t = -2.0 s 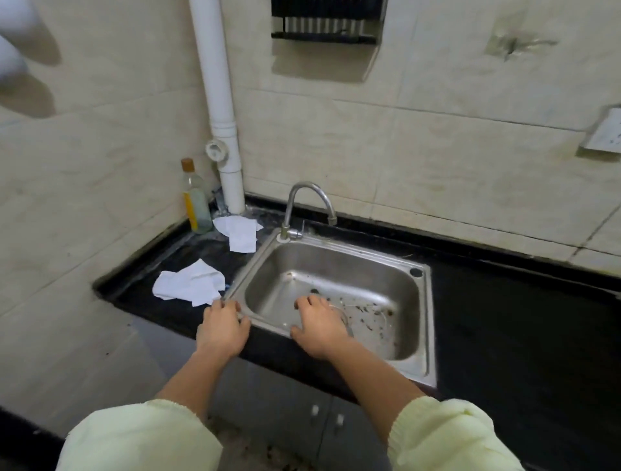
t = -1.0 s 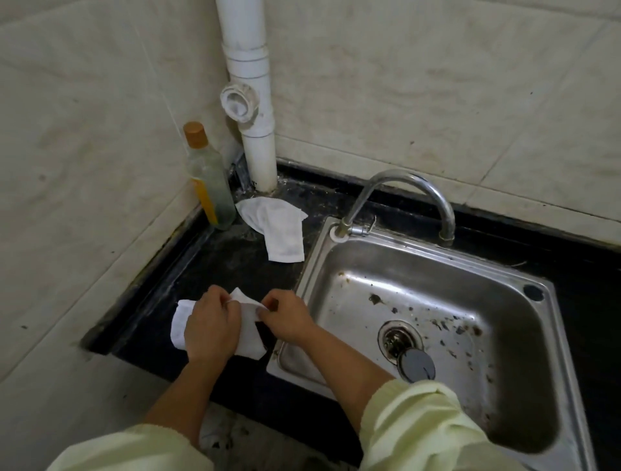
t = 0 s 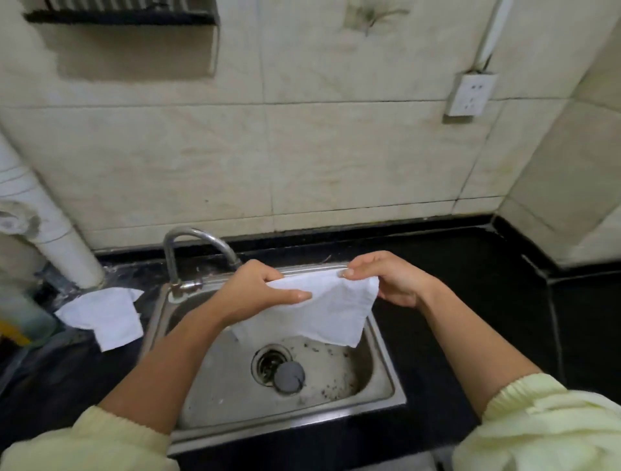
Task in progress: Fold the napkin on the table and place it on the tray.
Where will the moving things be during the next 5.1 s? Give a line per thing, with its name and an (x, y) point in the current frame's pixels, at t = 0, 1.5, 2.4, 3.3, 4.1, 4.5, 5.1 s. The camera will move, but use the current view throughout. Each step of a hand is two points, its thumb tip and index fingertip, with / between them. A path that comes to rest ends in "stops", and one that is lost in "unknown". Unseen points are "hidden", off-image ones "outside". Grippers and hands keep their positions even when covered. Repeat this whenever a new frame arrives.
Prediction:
white cloth napkin: (312, 311) (579, 352) (549, 343) (552, 344) (535, 333) (517, 328) (522, 335)
left hand: (310, 294)/(270, 304) (516, 348)/(511, 349) (487, 318)/(478, 320) (500, 355)/(482, 335) (489, 349)/(477, 334) (483, 345)/(477, 334) (486, 350)/(476, 335)
right hand: (344, 278)/(346, 278) (615, 381)/(604, 376) (580, 344)/(582, 351) (588, 379)/(598, 383) (539, 338)/(547, 336) (494, 341)/(500, 339) (541, 351)/(535, 352)

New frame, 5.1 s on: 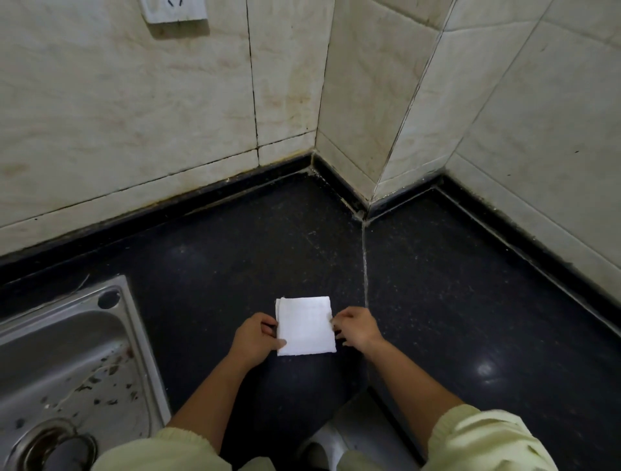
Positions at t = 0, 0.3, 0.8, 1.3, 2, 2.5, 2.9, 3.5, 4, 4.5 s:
white cloth napkin: (306, 325) (307, 325) (321, 322) (446, 361) hidden hidden hidden hidden hidden hidden
left hand: (284, 344)/(276, 326) (284, 319)/(275, 332) (306, 323)/(303, 324) (407, 353)/(413, 335) outside unknown
right hand: (338, 321)/(332, 325) (334, 323)/(333, 326) (338, 314)/(329, 308) (454, 362)/(450, 348) outside unknown

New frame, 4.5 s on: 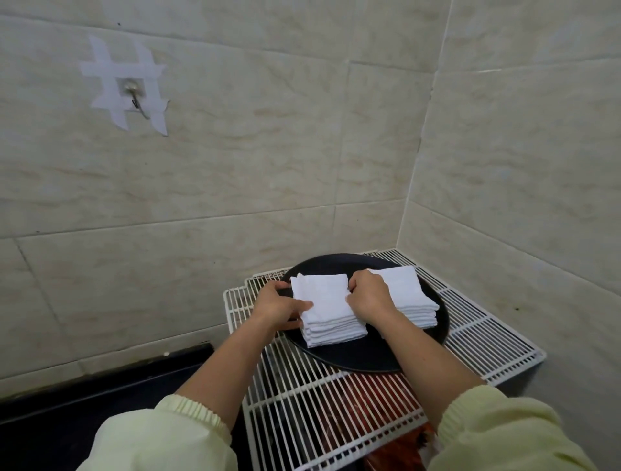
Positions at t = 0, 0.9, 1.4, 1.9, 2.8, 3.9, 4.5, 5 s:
white cloth napkin: (323, 296) (297, 317) hidden hidden hidden hidden hidden hidden
left hand: (312, 305)/(292, 286) outside unknown
right hand: (358, 293)/(352, 291) outside/(3, 448) unknown

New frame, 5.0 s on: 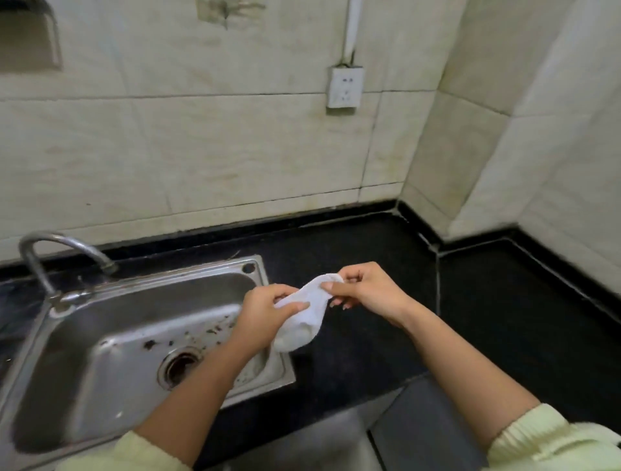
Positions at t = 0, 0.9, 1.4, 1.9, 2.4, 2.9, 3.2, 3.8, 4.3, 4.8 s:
white cloth napkin: (306, 311) (596, 328) (617, 343) (557, 378) (547, 376) (546, 376) (549, 371) (546, 375) (547, 374) (525, 351)
left hand: (305, 304)/(306, 300) (554, 283)/(555, 284) (579, 313)/(567, 309) (511, 348)/(511, 346) (510, 329)/(503, 326) (511, 330)/(501, 323) (519, 362)/(506, 344) (506, 359)/(503, 343) (500, 349)/(499, 342) (498, 346)/(499, 342)
right hand: (324, 285)/(329, 294) outside outside (616, 430)/outside (614, 404)/outside (613, 405)/(619, 417) (593, 402)/(598, 422) (586, 416)/(620, 434) (607, 410)/(610, 420) (527, 348)/(541, 350)

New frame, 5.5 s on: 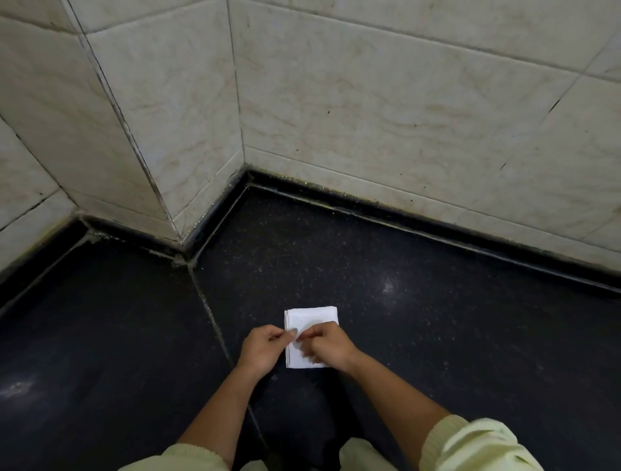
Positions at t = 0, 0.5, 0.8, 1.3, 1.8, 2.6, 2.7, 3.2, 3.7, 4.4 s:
white cloth napkin: (310, 333) (314, 337) (313, 341) (354, 330) (489, 366) outside outside outside outside outside
left hand: (295, 332)/(290, 339) (279, 339)/(280, 343) (300, 343)/(291, 348) (337, 335)/(338, 330) (466, 369)/(467, 341) outside outside outside outside outside
right hand: (307, 345)/(298, 346) (354, 335)/(350, 336) (334, 340)/(335, 342) (374, 331)/(362, 324) (510, 376)/(486, 358) outside outside outside outside outside

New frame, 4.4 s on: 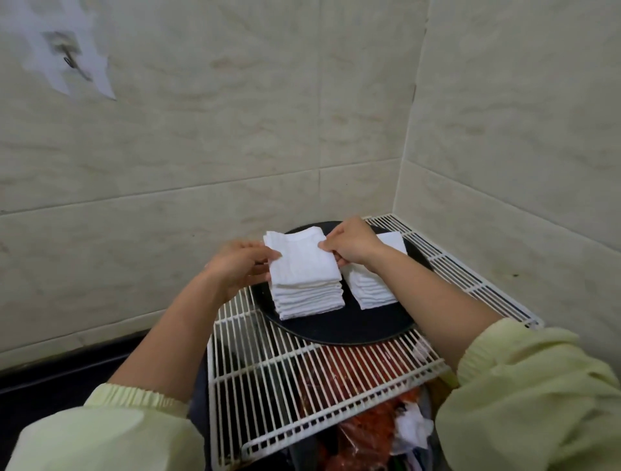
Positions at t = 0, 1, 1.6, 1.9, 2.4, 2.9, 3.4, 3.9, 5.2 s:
left hand: (280, 259)/(276, 254) (269, 246)/(287, 258) (275, 245)/(304, 256) (265, 246)/(292, 251) (287, 258)/(290, 242) (270, 236)/(280, 232) (277, 237)/(291, 249) (339, 195)/(344, 201) (369, 246)/(345, 257)
right hand: (324, 246)/(330, 251) (331, 241)/(322, 254) (337, 249)/(329, 251) (331, 241)/(320, 246) (317, 255)/(313, 232) (322, 258)/(312, 258) (316, 318)/(288, 309) (406, 227)/(396, 225) (396, 238)/(388, 246)

